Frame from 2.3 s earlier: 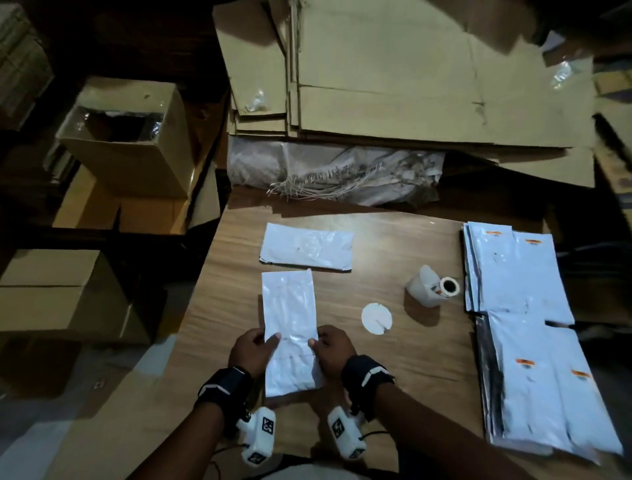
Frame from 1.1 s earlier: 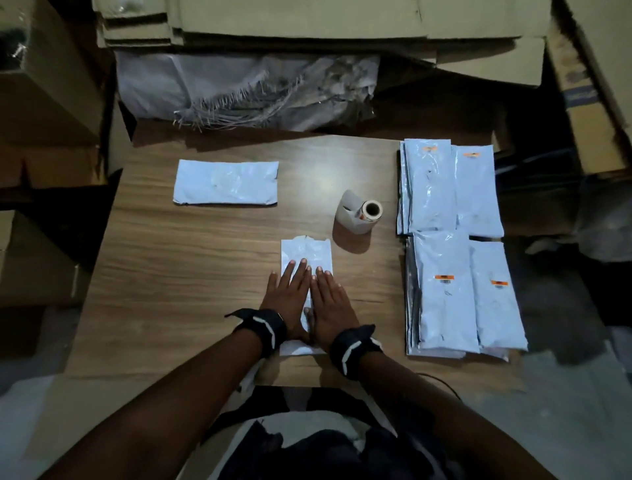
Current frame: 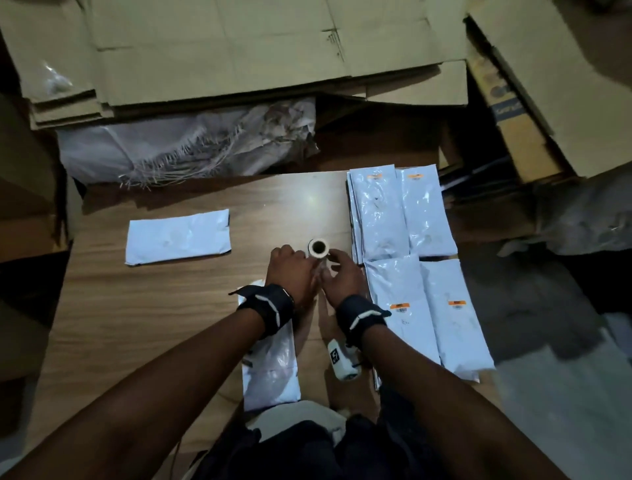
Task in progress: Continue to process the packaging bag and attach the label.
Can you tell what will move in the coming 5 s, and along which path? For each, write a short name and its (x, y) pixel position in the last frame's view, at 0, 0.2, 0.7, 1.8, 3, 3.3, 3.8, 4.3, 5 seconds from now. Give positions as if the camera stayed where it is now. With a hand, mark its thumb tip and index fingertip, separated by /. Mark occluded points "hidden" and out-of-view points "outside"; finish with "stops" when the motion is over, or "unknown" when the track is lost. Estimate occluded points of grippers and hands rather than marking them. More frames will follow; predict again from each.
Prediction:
roll of labels: (318, 252) (318, 254) (318, 255) (317, 252) (313, 247) (311, 251) (305, 250) stops
orange and white barcode label: hidden hidden hidden hidden (344, 255) (342, 275) (300, 319) (276, 331) (266, 312)
left hand: (317, 269)/(311, 265) (317, 271)/(319, 265) (318, 270)/(322, 264) (317, 269)/(325, 260) (310, 276)/(313, 264) (306, 278)/(307, 273) (287, 319)/(289, 324) (266, 333)/(269, 338) (261, 315)/(259, 315)
right hand: (324, 262)/(328, 251) (324, 264)/(327, 255) (326, 266)/(326, 259) (323, 267)/(321, 264) (347, 258)/(351, 266) (351, 280)/(351, 297) (309, 312)/(328, 323) (286, 329)/(286, 332) (278, 312)/(277, 318)

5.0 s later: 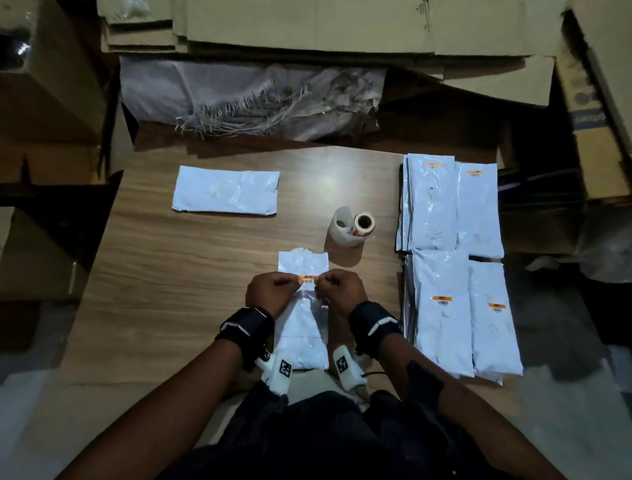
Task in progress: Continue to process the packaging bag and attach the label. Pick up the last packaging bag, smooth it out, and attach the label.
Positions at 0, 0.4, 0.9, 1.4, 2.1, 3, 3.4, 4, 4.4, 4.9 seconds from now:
white packaging bag: (303, 309) (303, 309) (303, 309) (303, 309) (300, 311) (436, 246) (453, 190) (435, 198) stops
orange and white barcode label: (308, 280) (301, 272) (304, 275) (356, 230) (438, 160) stops
left hand: (304, 281)/(301, 281) (296, 265)/(297, 269) (293, 266)/(294, 272) (293, 285)/(297, 267) (290, 320)/(278, 300) (412, 259)/(414, 215) (443, 211)/(442, 180) (430, 219)/(422, 183) (431, 225)/(437, 196) (397, 203)/(395, 163)
right hand: (319, 282)/(317, 288) (309, 266)/(311, 278) (311, 267)/(312, 276) (309, 281)/(310, 265) (315, 321)/(318, 321) (469, 256)/(489, 211) (479, 204)/(484, 174) (459, 206)/(460, 187) (439, 222)/(443, 194) (411, 199)/(416, 162)

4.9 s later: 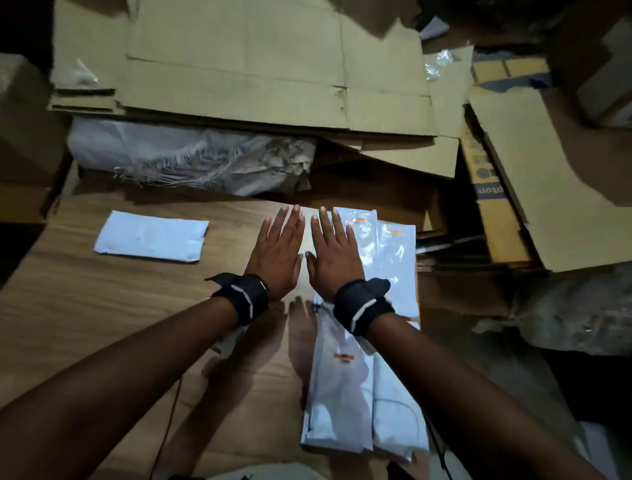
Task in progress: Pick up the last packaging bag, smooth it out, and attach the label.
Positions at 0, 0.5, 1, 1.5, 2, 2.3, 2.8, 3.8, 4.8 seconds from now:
white packaging bag: (152, 238) (152, 238) (151, 236) (152, 253) (156, 317) (173, 351) (173, 355) stops
left hand: (300, 256)/(298, 219) (171, 260)/(162, 223) (106, 283)/(106, 246) (114, 280)/(120, 251) (138, 326)/(142, 289) (163, 368)/(166, 315) (156, 399)/(180, 311) (217, 323)/(226, 288) (265, 299)/(262, 297)
right hand: (309, 253)/(315, 219) (177, 264)/(187, 230) (138, 264)/(145, 244) (148, 296)/(148, 262) (155, 328)/(164, 322) (174, 357)/(183, 354) (156, 361)/(184, 323) (265, 318)/(273, 308) (271, 301)/(274, 305)

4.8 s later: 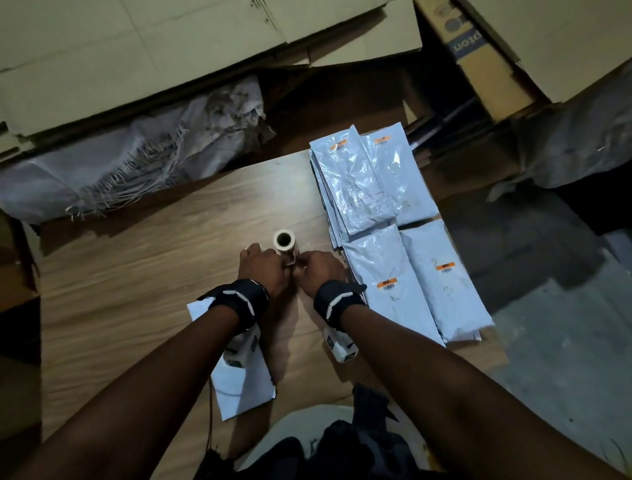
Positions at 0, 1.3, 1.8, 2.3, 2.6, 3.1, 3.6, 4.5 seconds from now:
orange and white barcode label: hidden (305, 264) (281, 294) (246, 322) (229, 330) (216, 326) (209, 321) (220, 315)
left hand: (287, 267)/(283, 266) (284, 262)/(286, 254) (259, 279)/(258, 292) (228, 321)/(227, 337) (218, 331)/(222, 346) (206, 331)/(207, 336) (200, 324)/(205, 326) (208, 322)/(211, 330)
right hand: (294, 266)/(298, 268) (309, 264)/(310, 266) (289, 292)/(307, 305) (251, 321)/(271, 316) (232, 330)/(257, 326) (242, 326)/(249, 327) (212, 323)/(215, 325) (231, 315)/(226, 321)

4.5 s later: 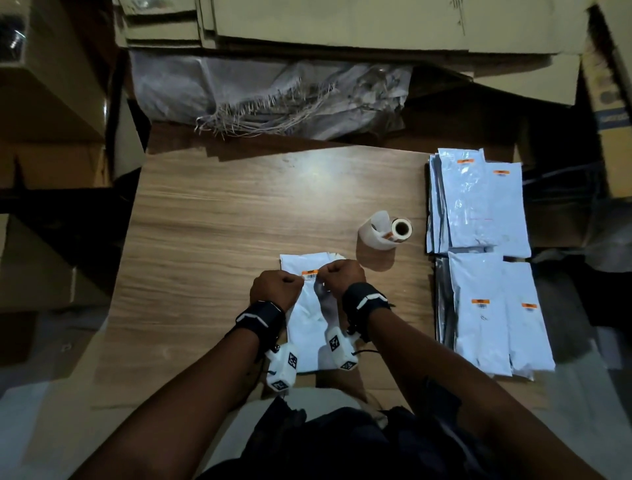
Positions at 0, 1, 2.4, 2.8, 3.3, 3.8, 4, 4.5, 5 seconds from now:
white packaging bag: (311, 312) (311, 312) (311, 312) (314, 316) (340, 308) (492, 268) (555, 233) (523, 203) (515, 206)
orange and white barcode label: (310, 274) (313, 277) (514, 171) stops
left hand: (301, 276)/(297, 284) (308, 279)/(306, 285) (301, 293)/(284, 261) (298, 322)/(290, 274) (334, 327)/(325, 279) (483, 282)/(485, 228) (543, 265)/(553, 206) (530, 234)/(514, 195) (499, 235)/(505, 190)
right hand: (323, 278)/(318, 281) (320, 281)/(319, 284) (313, 295)/(328, 267) (322, 314)/(334, 288) (354, 306)/(368, 254) (513, 286)/(525, 241) (560, 254)/(582, 218) (535, 210)/(534, 183) (505, 226)/(515, 186)

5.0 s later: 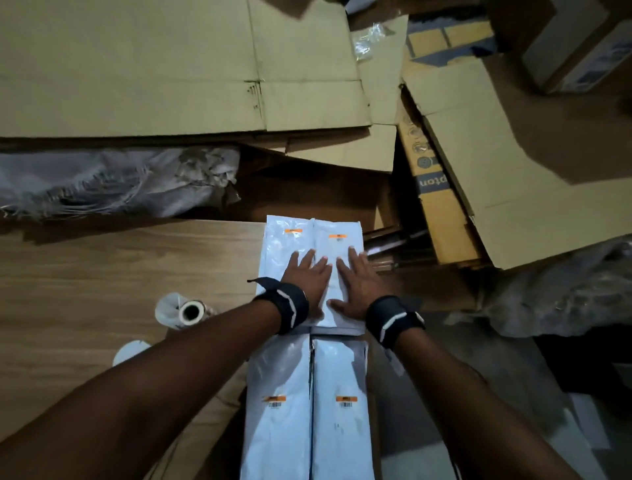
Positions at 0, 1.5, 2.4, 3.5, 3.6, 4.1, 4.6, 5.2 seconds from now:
roll of labels: (190, 314) (175, 330) (119, 358) (131, 344) (137, 339) (141, 333) (143, 325) (150, 323)
left hand: (322, 311)/(329, 260) (149, 333)/(131, 320) (43, 378)/outside (102, 399)/(86, 344) (107, 400)/(95, 327) (100, 388)/(98, 320) (109, 380)/(84, 292) (114, 374)/(110, 301)
right hand: (329, 300)/(342, 255) (194, 347)/(201, 338) (81, 348)/(100, 339) (84, 379)/(87, 380) (86, 374)/(95, 376) (89, 369)/(110, 355) (97, 350)/(123, 331) (106, 351)/(108, 339)

